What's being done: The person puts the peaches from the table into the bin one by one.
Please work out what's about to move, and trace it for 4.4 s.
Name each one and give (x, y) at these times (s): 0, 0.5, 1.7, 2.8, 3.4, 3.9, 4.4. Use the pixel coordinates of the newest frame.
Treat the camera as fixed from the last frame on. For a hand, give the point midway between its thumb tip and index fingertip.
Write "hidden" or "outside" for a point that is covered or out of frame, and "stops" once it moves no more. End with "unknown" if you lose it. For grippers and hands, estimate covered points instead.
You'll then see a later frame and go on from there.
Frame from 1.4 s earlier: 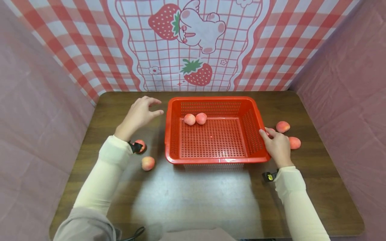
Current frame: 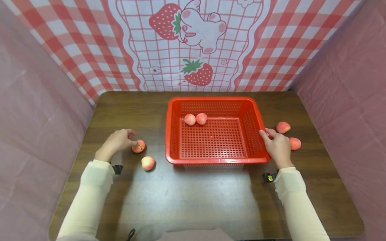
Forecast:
pink-orange peach: (139, 146) (139, 146) (140, 146) (138, 134) (141, 123) (146, 114) (156, 107)
left hand: (142, 139) (142, 143) (143, 146) (141, 133) (144, 122) (149, 114) (160, 106)

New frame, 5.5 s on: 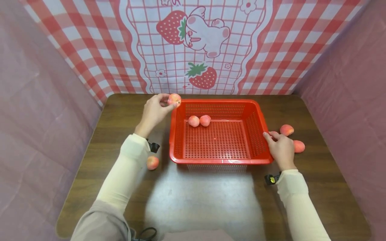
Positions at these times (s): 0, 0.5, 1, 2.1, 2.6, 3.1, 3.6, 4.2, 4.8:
pink-orange peach: (174, 100) (182, 99) (188, 99) (198, 100) (202, 101) (207, 104) (210, 108) (214, 112) (219, 117)
left hand: (177, 100) (185, 99) (191, 99) (201, 99) (205, 101) (211, 104) (214, 108) (217, 111) (222, 118)

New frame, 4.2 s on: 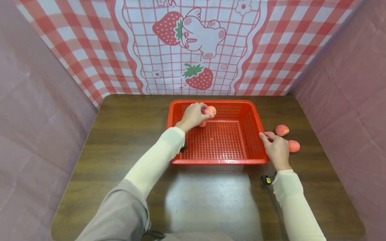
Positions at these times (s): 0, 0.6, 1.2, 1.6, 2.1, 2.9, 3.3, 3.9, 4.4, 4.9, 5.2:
pink-orange peach: (210, 112) (215, 118) (215, 121) (212, 122) stops
left hand: (214, 112) (219, 118) (219, 121) (216, 123) (213, 123) (212, 117) (207, 113) (206, 105) (204, 105) (194, 104) (179, 107)

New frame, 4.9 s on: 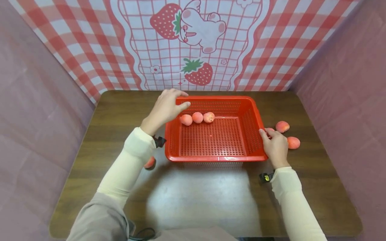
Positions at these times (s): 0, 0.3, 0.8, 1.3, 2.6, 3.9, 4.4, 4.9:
yellow-pink peach: (150, 162) (150, 162) (150, 162) (150, 162) (149, 161) (148, 159) (149, 156) (149, 141)
left hand: (193, 101) (178, 104) (163, 110) (159, 122) (157, 156) (151, 161) (153, 157) (153, 142)

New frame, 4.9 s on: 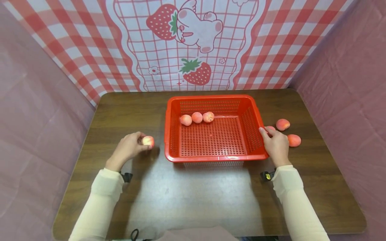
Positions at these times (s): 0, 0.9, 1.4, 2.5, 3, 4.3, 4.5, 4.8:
yellow-pink peach: (148, 142) (148, 132) (150, 127) (155, 108) (160, 103) (178, 92) (183, 93) (187, 92)
left hand: (152, 142) (151, 133) (154, 128) (159, 108) (165, 102) (182, 92) (187, 93) (192, 93)

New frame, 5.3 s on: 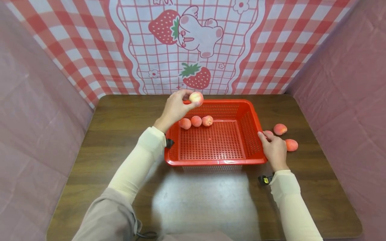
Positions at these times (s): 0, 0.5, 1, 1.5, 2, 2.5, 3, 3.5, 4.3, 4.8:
yellow-pink peach: (196, 99) (203, 104) (208, 110) (213, 113) (217, 118) stops
left hand: (201, 99) (206, 104) (212, 111) (217, 114) (221, 119) (224, 122) (223, 122) (222, 121) (221, 118) (220, 117)

